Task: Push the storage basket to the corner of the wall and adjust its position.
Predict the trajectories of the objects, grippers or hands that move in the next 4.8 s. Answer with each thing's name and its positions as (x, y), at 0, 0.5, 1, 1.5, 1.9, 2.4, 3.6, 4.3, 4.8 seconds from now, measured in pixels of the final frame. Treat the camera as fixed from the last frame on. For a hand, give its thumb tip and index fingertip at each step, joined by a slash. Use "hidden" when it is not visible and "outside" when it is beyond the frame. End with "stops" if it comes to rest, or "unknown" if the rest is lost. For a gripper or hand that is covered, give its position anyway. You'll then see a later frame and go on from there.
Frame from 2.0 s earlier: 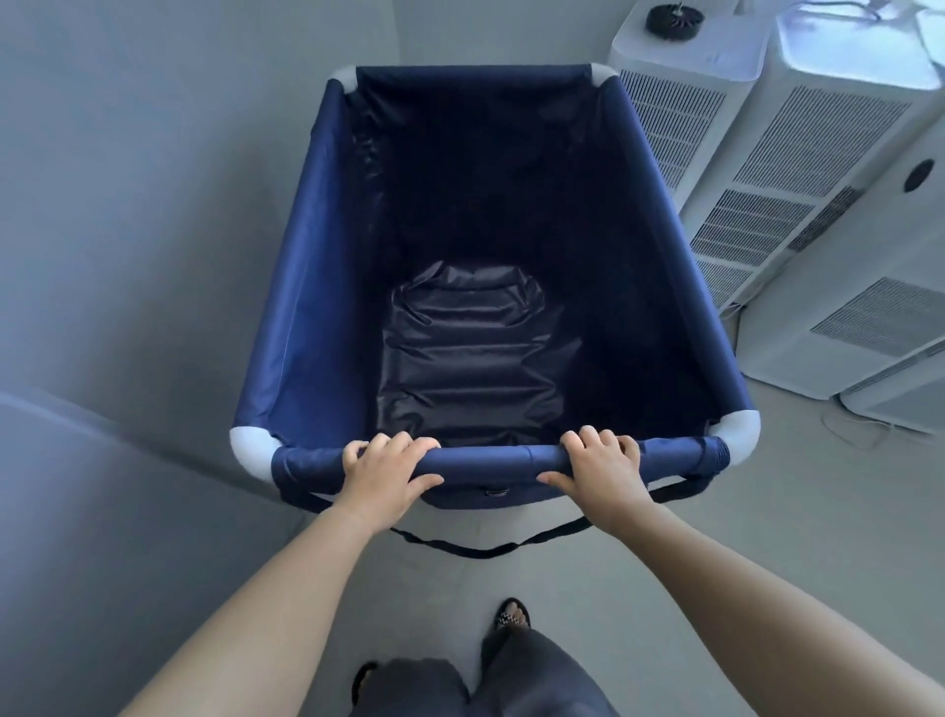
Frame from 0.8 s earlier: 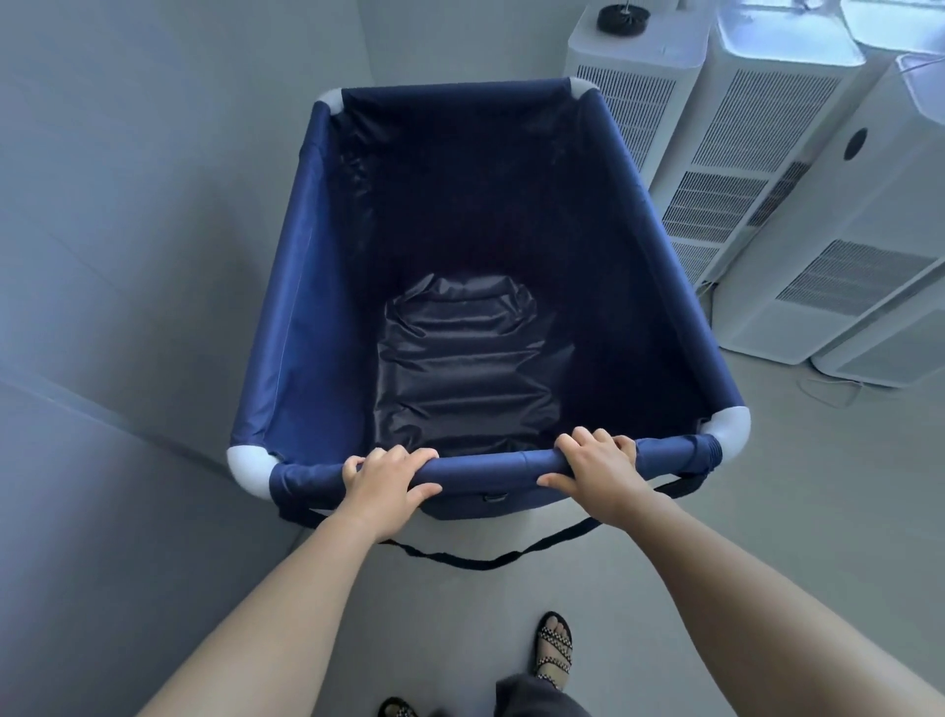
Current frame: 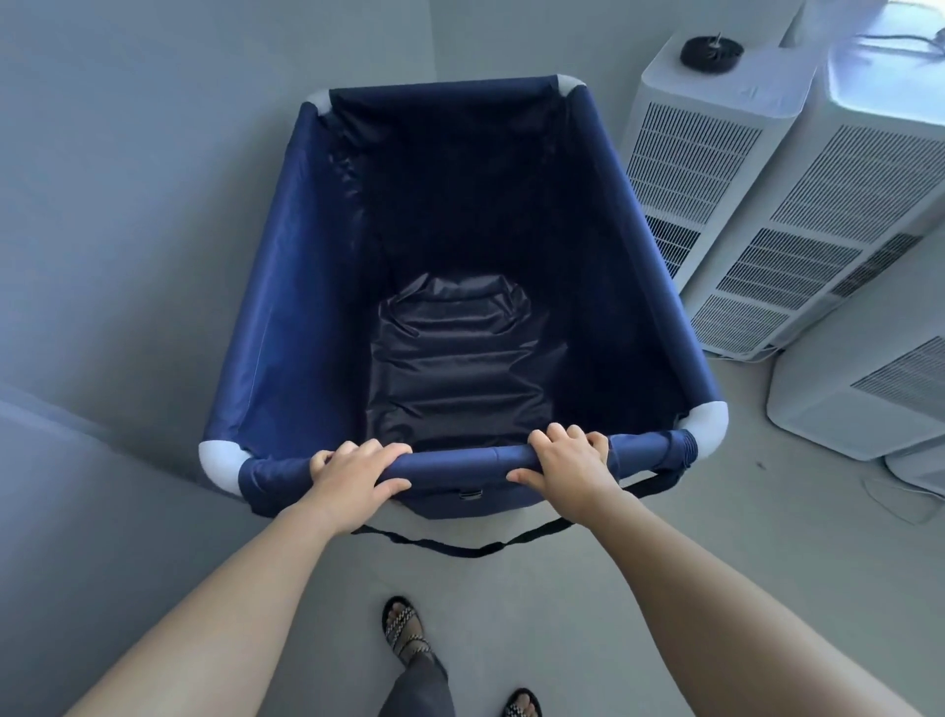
navy blue fabric storage basket: (458, 293) (448, 230) (452, 183) (454, 154) (448, 143) (426, 136) (425, 133) (398, 123) (388, 130)
left hand: (405, 470)/(407, 446) (406, 380)/(409, 365) (402, 315)/(408, 306) (399, 274)/(406, 268) (385, 256)/(394, 251) (353, 244)/(364, 240) (339, 271)/(342, 248) (321, 227)/(330, 217) (319, 242)/(320, 233)
right hand: (508, 466)/(534, 449) (496, 380)/(523, 373) (485, 320)/(510, 317) (476, 286)/(501, 285) (456, 270)/(483, 271) (419, 263)/(448, 268) (412, 262)/(448, 273) (373, 245)/(404, 252) (357, 254)/(392, 260)

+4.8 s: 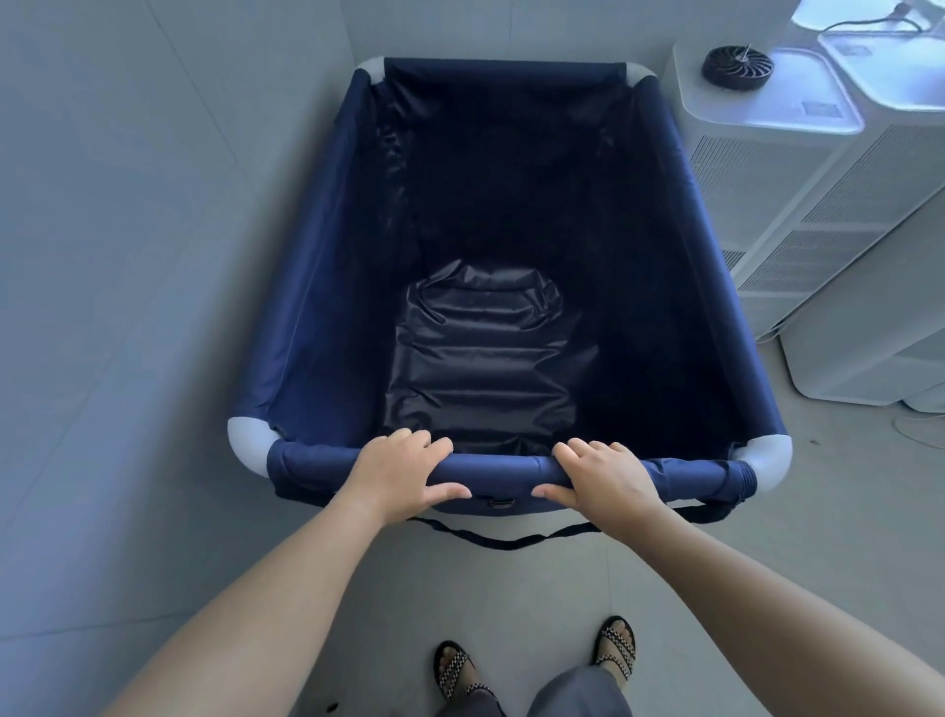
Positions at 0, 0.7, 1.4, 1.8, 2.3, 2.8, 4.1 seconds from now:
navy blue fabric storage basket: (498, 282) (494, 271) (473, 254) (489, 230) (496, 217) (475, 212) (456, 224)
left hand: (468, 485)/(437, 452) (439, 447)/(412, 425) (425, 422)/(412, 403) (427, 393)/(419, 375) (423, 386)/(419, 371) (410, 383)/(421, 356) (407, 383)/(421, 362)
right hand: (532, 483)/(561, 460) (512, 456)/(547, 442) (530, 428)/(558, 416) (531, 399)/(554, 388) (529, 392)/(550, 380) stops

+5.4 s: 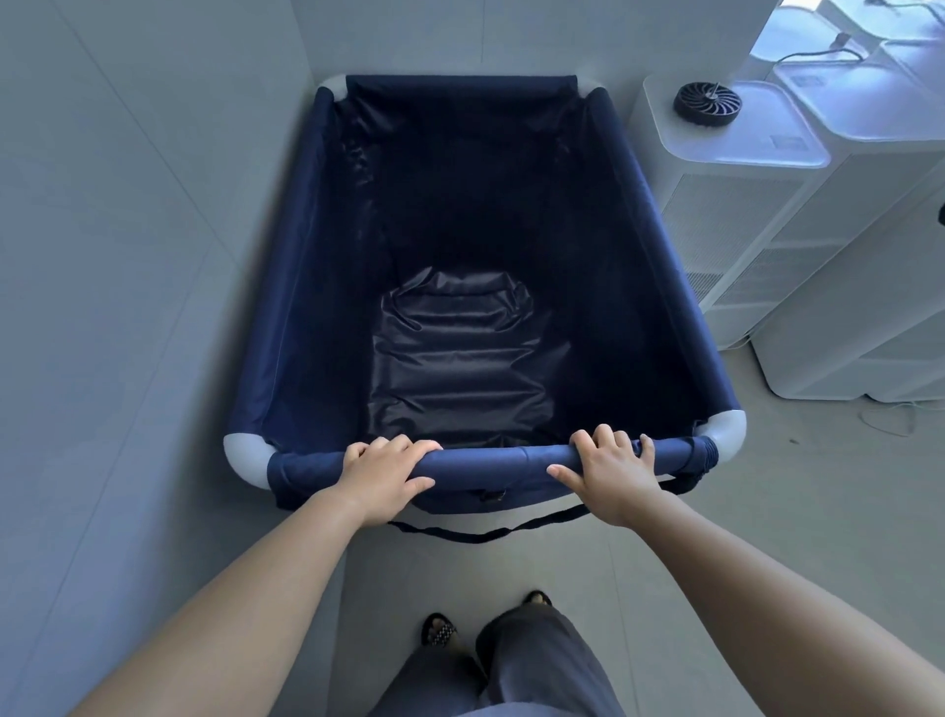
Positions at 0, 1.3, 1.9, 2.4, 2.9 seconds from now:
navy blue fabric storage basket: (470, 287) (507, 281) (508, 280) (502, 270) (511, 282)
left hand: (430, 470)/(437, 444) (456, 442)/(448, 463) (469, 448)/(450, 464) stops

